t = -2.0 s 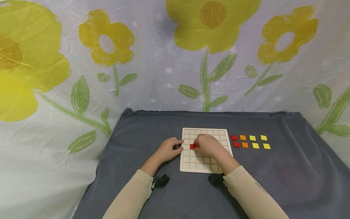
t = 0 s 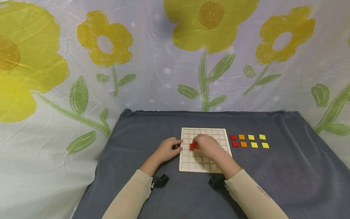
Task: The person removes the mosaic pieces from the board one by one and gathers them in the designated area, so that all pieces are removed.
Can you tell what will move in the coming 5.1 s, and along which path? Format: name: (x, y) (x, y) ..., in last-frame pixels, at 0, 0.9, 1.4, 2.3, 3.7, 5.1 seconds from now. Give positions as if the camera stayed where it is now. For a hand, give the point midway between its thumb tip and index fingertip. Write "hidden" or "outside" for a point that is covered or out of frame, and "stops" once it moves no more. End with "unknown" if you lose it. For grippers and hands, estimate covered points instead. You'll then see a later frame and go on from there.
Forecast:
red square mosaic tile: (192, 147) (205, 145) (216, 140) (236, 143) (238, 152) (238, 152)
right hand: (190, 147) (202, 145) (214, 140) (232, 144) (232, 142) (200, 140)

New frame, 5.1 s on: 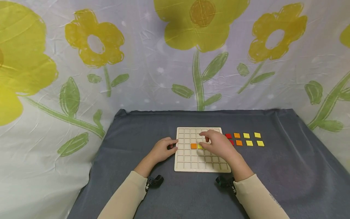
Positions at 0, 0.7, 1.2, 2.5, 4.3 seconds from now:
orange square mosaic tile: (194, 146) (194, 146) (194, 146) (199, 138) (240, 139)
right hand: (195, 139) (191, 147) (191, 147) (196, 138) (236, 139)

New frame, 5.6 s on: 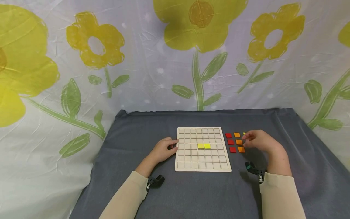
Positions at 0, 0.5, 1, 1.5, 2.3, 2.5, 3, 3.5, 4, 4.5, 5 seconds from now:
pale yellow square mosaic tile: (201, 146) (201, 146) (201, 146) (201, 146) (201, 146) (200, 146) (200, 146) (200, 146) (199, 145) (206, 138) (219, 132)
right hand: (238, 142) (230, 129) (214, 128) (201, 135) (196, 145) (197, 146) (197, 146) (197, 145) (197, 144) (203, 138) (216, 133)

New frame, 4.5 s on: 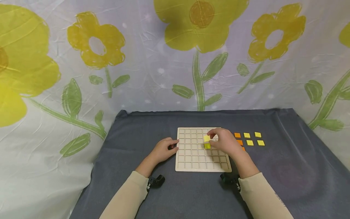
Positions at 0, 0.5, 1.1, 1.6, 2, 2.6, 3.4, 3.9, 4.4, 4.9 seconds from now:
pale yellow square mosaic tile: (207, 138) (220, 132) (235, 132) (245, 135) (250, 142) (251, 150) stops
right hand: (204, 138) (216, 133) (230, 132) (240, 135) (246, 142) (248, 150) (245, 136) (233, 131) (219, 134) (207, 140)

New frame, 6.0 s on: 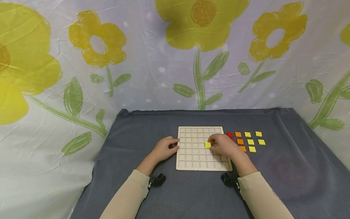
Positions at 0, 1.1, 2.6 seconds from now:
bright yellow square mosaic tile: (208, 145) (222, 130) (261, 142)
right hand: (205, 145) (219, 131) (256, 140)

